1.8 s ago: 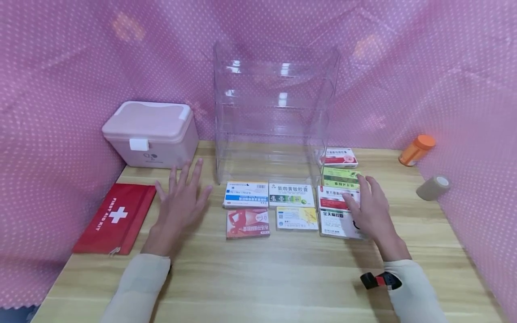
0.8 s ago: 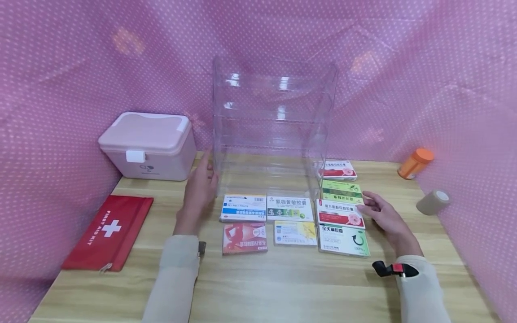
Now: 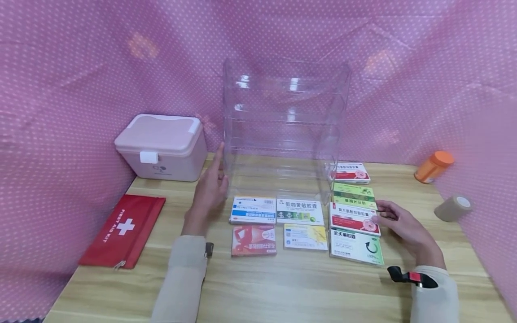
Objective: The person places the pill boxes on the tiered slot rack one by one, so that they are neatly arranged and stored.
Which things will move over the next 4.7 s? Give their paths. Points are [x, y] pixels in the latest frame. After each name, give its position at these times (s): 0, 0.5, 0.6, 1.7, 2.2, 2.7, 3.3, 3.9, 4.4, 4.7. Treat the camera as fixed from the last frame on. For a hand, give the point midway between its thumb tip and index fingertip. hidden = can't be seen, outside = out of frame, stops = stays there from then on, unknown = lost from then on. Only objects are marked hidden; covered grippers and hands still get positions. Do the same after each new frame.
red and white medicine box: [355, 219] [355, 218] [356, 219] [357, 219] [361, 217] [366, 216] [369, 213] [358, 179] [306, 100] [280, 66]
right hand: [368, 209] [370, 213] [370, 213] [369, 214] [373, 214] [381, 212] [385, 211] [376, 180] [329, 97] [306, 62]

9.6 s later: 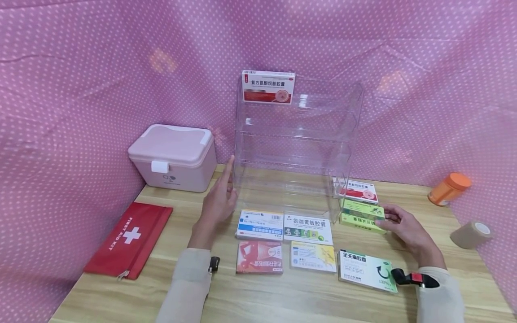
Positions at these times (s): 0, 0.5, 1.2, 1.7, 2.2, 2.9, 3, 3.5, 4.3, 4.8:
lime green medicine box: [363, 215] [365, 214] [365, 213] [366, 213] [366, 213] [372, 208] [375, 205] [385, 188] [360, 111] [344, 70]
right hand: [372, 213] [375, 211] [377, 209] [377, 208] [378, 208] [387, 205] [389, 203] [402, 190] [381, 110] [361, 63]

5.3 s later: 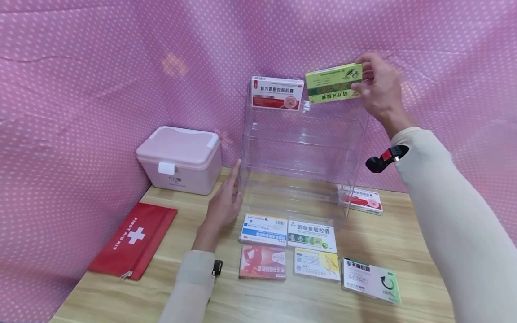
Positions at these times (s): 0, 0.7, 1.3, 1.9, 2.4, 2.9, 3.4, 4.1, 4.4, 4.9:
lime green medicine box: [334, 83] [328, 96] stops
right hand: [350, 74] [343, 91] [342, 94] [352, 99] [377, 144] [379, 186] [376, 196] [373, 195] stops

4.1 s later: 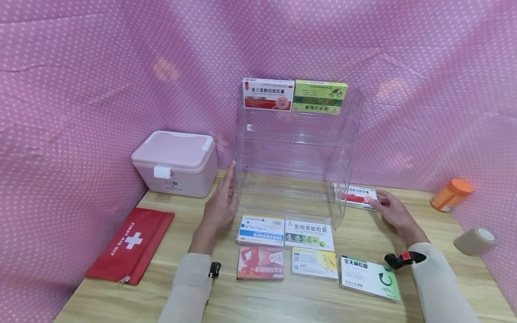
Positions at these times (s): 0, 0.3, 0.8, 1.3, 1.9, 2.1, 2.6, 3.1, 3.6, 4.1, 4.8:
red and white medicine box: [356, 196] [357, 197] [356, 203] [356, 207] [357, 209] stops
right hand: [369, 194] [369, 193] [367, 196] [366, 202] [367, 204] [367, 205] [367, 205] [368, 204] [368, 205] [370, 205] [374, 205]

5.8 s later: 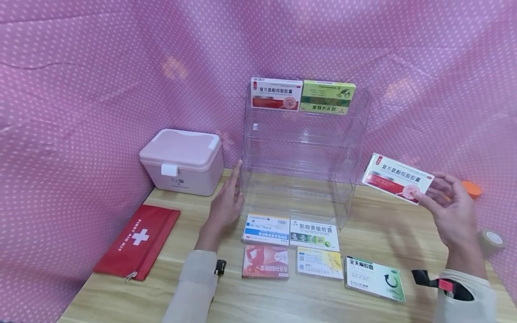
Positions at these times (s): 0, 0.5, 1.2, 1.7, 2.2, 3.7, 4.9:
red and white medicine box: [397, 179] [353, 143] [314, 116] [289, 122] [273, 122] stops
right hand: [415, 184] [373, 146] [331, 112] [305, 117] [289, 118] [374, 169] [389, 272]

